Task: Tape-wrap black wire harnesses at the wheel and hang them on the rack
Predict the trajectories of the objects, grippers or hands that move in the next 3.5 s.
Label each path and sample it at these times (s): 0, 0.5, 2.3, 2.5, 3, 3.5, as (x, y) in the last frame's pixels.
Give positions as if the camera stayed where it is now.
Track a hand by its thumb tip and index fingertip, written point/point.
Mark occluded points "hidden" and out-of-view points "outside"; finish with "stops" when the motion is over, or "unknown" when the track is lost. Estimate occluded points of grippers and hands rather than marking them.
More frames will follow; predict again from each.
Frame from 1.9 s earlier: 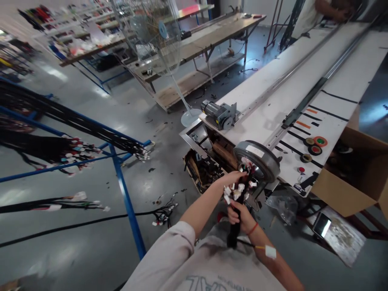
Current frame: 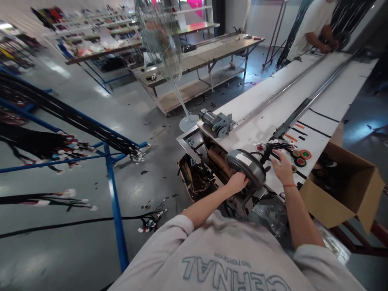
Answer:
black wire harness with white connectors: (265, 155) (255, 154) (259, 150) (255, 149) stops
left hand: (248, 177)/(248, 180) (230, 171)/(229, 176) (231, 174)/(232, 175) (230, 171)/(230, 172) (230, 173)/(231, 173) (230, 174)/(230, 171)
right hand: (269, 162)/(268, 156) (266, 151)/(266, 157) (236, 170)/(234, 170) (240, 179)/(239, 174) (235, 180)/(237, 177) (237, 181)/(238, 181)

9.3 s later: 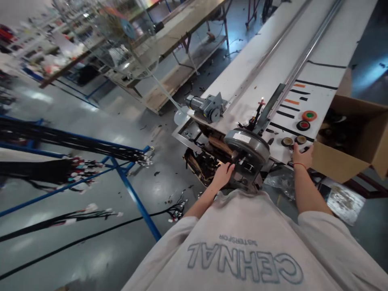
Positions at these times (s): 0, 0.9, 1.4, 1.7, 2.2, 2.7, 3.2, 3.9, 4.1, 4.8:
black wire harness with white connectors: (233, 162) (233, 164) (232, 166) (231, 170) (231, 171) (233, 166) (235, 165) (235, 167) (237, 167) (231, 172)
left hand: (233, 166)/(233, 171) (230, 173)/(229, 173) (231, 173)/(229, 174) (227, 178)/(227, 178) (226, 178)/(227, 183) (231, 169)/(235, 177) (234, 171)/(233, 177) (231, 173)/(232, 182) (233, 169)/(234, 178) (225, 183)/(226, 191)

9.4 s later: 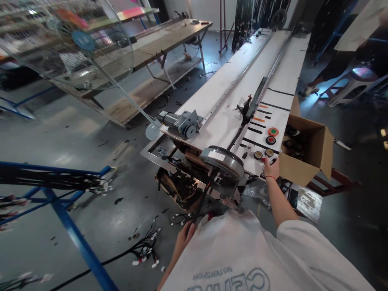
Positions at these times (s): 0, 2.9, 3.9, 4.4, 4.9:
black wire harness with white connectors: (207, 186) (210, 189) (236, 141) (239, 132) (241, 131)
left hand: (195, 224)/(196, 225) (197, 222)/(199, 222) (205, 189)/(208, 189) (208, 176)/(209, 180) (214, 172)/(217, 177)
right hand: (266, 157)/(277, 158) (264, 158)/(277, 158) (242, 144)/(244, 140) unknown

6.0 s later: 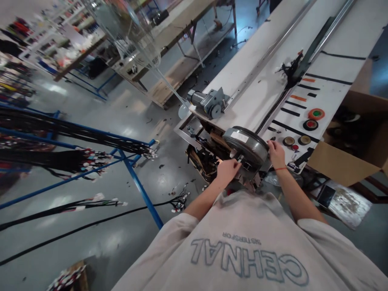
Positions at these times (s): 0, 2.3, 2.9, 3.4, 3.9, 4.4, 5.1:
black tape roll: hidden hidden hidden hidden hidden (289, 145) (236, 156)
left hand: (243, 165)/(239, 168) (202, 170)/(203, 169) (222, 157)/(226, 153) (254, 131)/(253, 131) (247, 132)/(245, 135) (286, 138)/(280, 134) (231, 149)/(237, 150)
right hand: (269, 142)/(266, 145) (245, 189)/(245, 185) (247, 184)/(244, 185) (343, 145)/(339, 144) unknown

